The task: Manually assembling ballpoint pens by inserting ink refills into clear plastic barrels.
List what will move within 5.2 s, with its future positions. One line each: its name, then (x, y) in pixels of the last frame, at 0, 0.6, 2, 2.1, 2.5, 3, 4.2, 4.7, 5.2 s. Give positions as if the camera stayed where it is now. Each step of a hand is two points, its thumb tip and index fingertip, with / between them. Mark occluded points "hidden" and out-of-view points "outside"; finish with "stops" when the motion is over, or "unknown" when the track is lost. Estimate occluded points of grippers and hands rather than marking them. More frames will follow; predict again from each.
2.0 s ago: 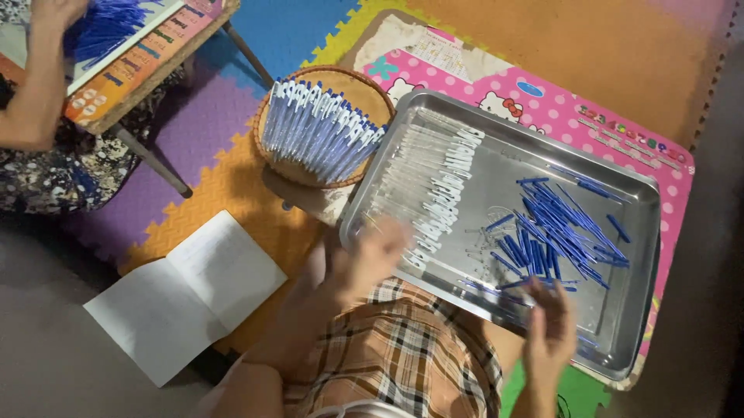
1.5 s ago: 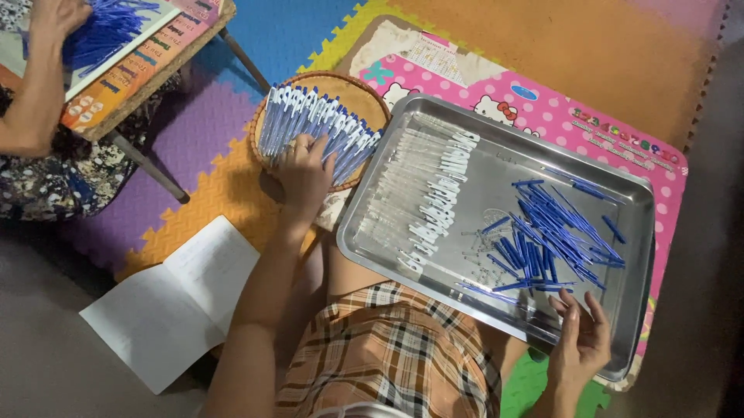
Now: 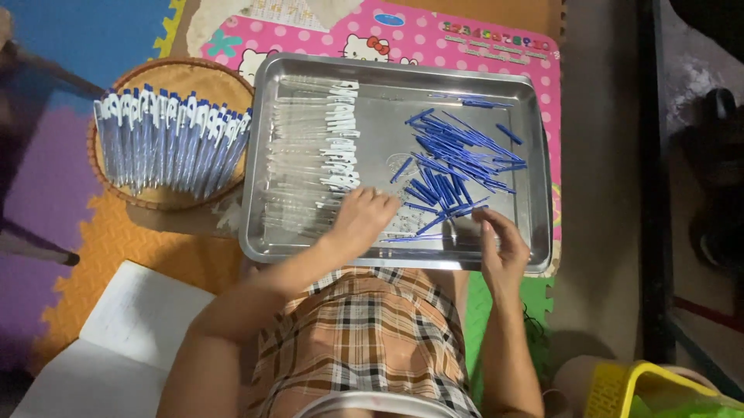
clear pen barrel with white clip: hidden hidden hidden hidden hidden hidden (328, 198) (378, 261) (353, 265)
thin blue ink refill: hidden (475, 169) (447, 258) (444, 259) (420, 258) (426, 258) (480, 223) (470, 252) (436, 243)
small metal spring: (393, 209) (407, 240) (406, 262) (408, 264) (393, 263) hidden hidden hidden hidden
left hand: (386, 204)/(393, 208) (398, 248)/(407, 241) (403, 268)/(405, 261) (404, 270)/(406, 263) (409, 270)/(404, 259) (414, 278)/(414, 254) (378, 184)/(391, 181) (381, 261)/(397, 257) (359, 260)/(373, 256)
right hand: (484, 223)/(484, 211) (473, 175)/(475, 175) (482, 251)/(481, 250) (472, 252)/(471, 251) (457, 253)/(445, 252) (455, 254)/(446, 252) (499, 235)/(491, 220) (502, 246)/(488, 241) (462, 237)/(452, 220)

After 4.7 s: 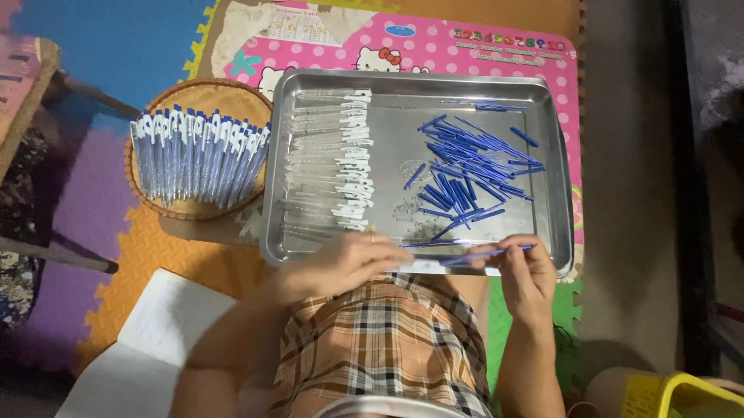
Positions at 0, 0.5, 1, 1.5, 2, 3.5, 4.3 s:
clear pen barrel with white clip: (389, 265) (368, 269) (370, 265) (365, 250) (369, 248) (417, 273) (418, 275)
thin blue ink refill: (482, 254) (446, 246) (427, 232) hidden hidden hidden hidden
blue pen plunger: hidden hidden hidden hidden (488, 213) (467, 227) (454, 217)
left hand: (393, 264)/(409, 261) (373, 265)/(388, 261) (371, 261)/(390, 256) (367, 248)/(380, 238) (368, 250)/(381, 237) (417, 274)/(436, 259) (421, 275)/(439, 274)
right hand: (515, 248)/(501, 243) (472, 239)/(462, 222) (440, 223)/(431, 196) (381, 229)/(378, 205) (499, 218)/(493, 216) (465, 223)/(465, 219) (444, 220)/(439, 224)

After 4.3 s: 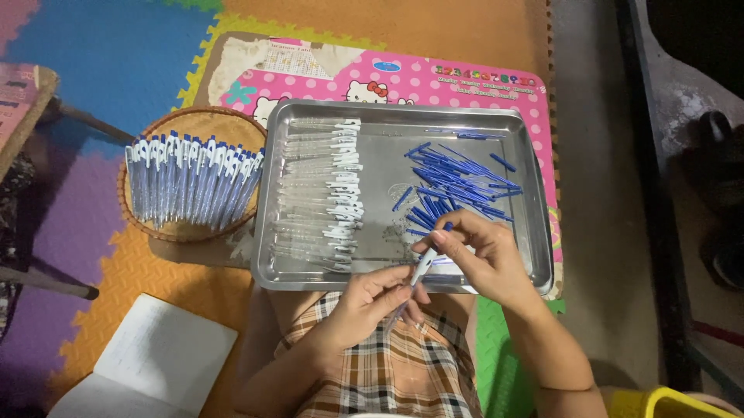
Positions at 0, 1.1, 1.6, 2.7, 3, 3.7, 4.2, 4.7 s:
clear pen barrel with white clip: (409, 289) (425, 289) (420, 283) (411, 281) (413, 277) (407, 278) (405, 303) (223, 221)
blue pen plunger: (442, 233) (462, 229) (449, 230) (433, 222) (432, 222) (437, 253) (436, 282) hidden
left hand: (412, 290)/(429, 289) (424, 293)/(447, 277) (420, 285)/(441, 270) (412, 278)/(436, 255) (414, 278)/(433, 253) (396, 296)/(405, 276) (392, 323)/(405, 302) (256, 216)/(240, 210)
right hand: (433, 236)/(428, 240) (454, 235)/(443, 240) (472, 232)/(455, 222) (433, 216)/(427, 214) (435, 235)/(425, 217) (424, 276)/(412, 260) (424, 293)/(404, 287) (459, 257)/(472, 222)

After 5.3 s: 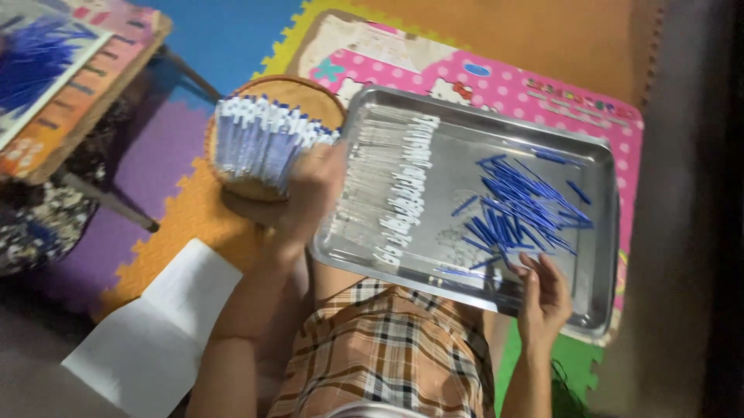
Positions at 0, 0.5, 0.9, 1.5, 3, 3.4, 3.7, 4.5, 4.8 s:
thin blue ink refill: hidden hidden hidden (548, 187) (547, 305) (539, 302) (504, 301) (483, 310) (516, 297)
clear pen barrel with white clip: hidden hidden hidden hidden hidden hidden hidden (370, 231) (395, 246)
small metal spring: hidden hidden (463, 243) (475, 266) (478, 286) (482, 287) (472, 300) hidden hidden
left hand: (337, 160)/(342, 155) (460, 218)/(475, 207) (452, 242)/(467, 237) (456, 267)/(476, 268) (479, 289)/(483, 278) (473, 285)/(477, 276) (479, 304)/(488, 298) (384, 222)/(395, 216) (400, 248)/(419, 245)
right hand: (530, 276)/(539, 255) (523, 274)/(520, 261) (516, 273)/(510, 261) (549, 192)/(546, 183) (590, 318)/(586, 308) (577, 315)/(572, 306) (525, 304)/(512, 296) (502, 306)/(492, 295) (518, 301)/(508, 286)

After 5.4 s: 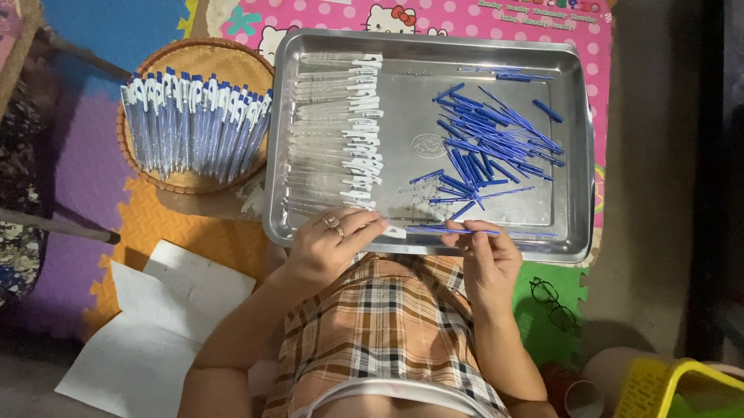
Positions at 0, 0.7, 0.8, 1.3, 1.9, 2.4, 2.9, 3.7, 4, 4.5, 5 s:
thin blue ink refill: (482, 232) (438, 253) (424, 236) hidden hidden hidden hidden hidden hidden hidden hidden
clear pen barrel with white clip: (366, 229) (389, 269) (385, 253) (389, 236) (397, 236) (427, 247) (421, 261) (430, 255) (436, 253) (441, 257) (431, 247)
blue pen plunger: hidden hidden hidden hidden (463, 221) (462, 247) (490, 233) (472, 228) (476, 217) (475, 220) (466, 222)
left hand: (371, 227)/(386, 224) (392, 270)/(406, 258) (394, 260)/(404, 243) (396, 250)/(394, 228) (401, 237)/(404, 215) (429, 251)/(433, 235) (428, 270)/(433, 247) (432, 258)/(439, 242) (429, 279)/(444, 242) (435, 281)/(444, 243) (422, 265)/(428, 249)
right hand: (482, 234)/(471, 223) (435, 253)/(430, 246) (416, 244)/(419, 228) (442, 213)/(438, 198) (468, 236)/(471, 220) (471, 246)/(472, 239) (516, 230)/(504, 216) (464, 230)/(450, 228) (472, 229)/(463, 197) (456, 256)/(462, 203) (426, 245)/(418, 227)

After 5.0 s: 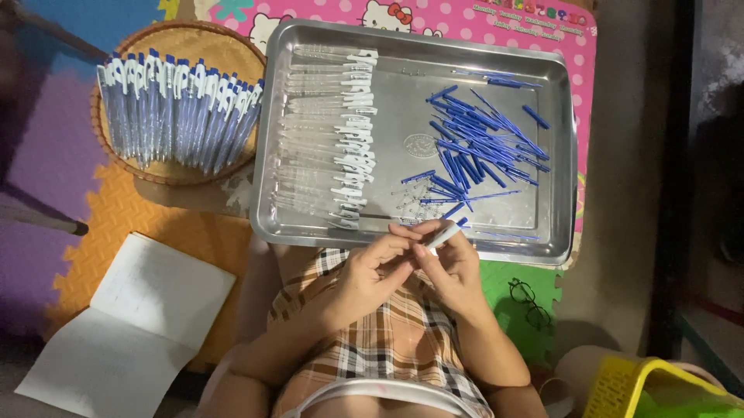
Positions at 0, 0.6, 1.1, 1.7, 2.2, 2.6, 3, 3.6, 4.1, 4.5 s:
clear pen barrel with white clip: (424, 247) (423, 265) (418, 259) (138, 108) hidden hidden hidden hidden hidden hidden
blue pen plunger: (460, 223) (461, 255) (458, 241) hidden hidden hidden hidden hidden hidden hidden
thin blue ink refill: hidden hidden hidden hidden hidden hidden hidden (492, 145) (516, 208) (479, 256)
small metal spring: hidden hidden hidden hidden hidden hidden (402, 190) (426, 231) (416, 229) (403, 254)
left hand: (415, 264)/(422, 249) (411, 273)/(416, 258) (406, 275)/(411, 257) (156, 111)/(146, 100) (280, 120)/(277, 111) (408, 172)/(409, 165) (405, 192)/(395, 191) (424, 239)/(429, 236) (417, 232)/(423, 224) (420, 263)/(416, 240)
right hand: (421, 245)/(413, 226) (460, 248)/(429, 261) (418, 258)/(417, 248) (505, 208)/(513, 186) (541, 217)/(565, 187) (547, 226)/(576, 195) (540, 218)/(557, 189) (493, 156)/(489, 153) (543, 212)/(545, 215) (527, 257)/(527, 255)

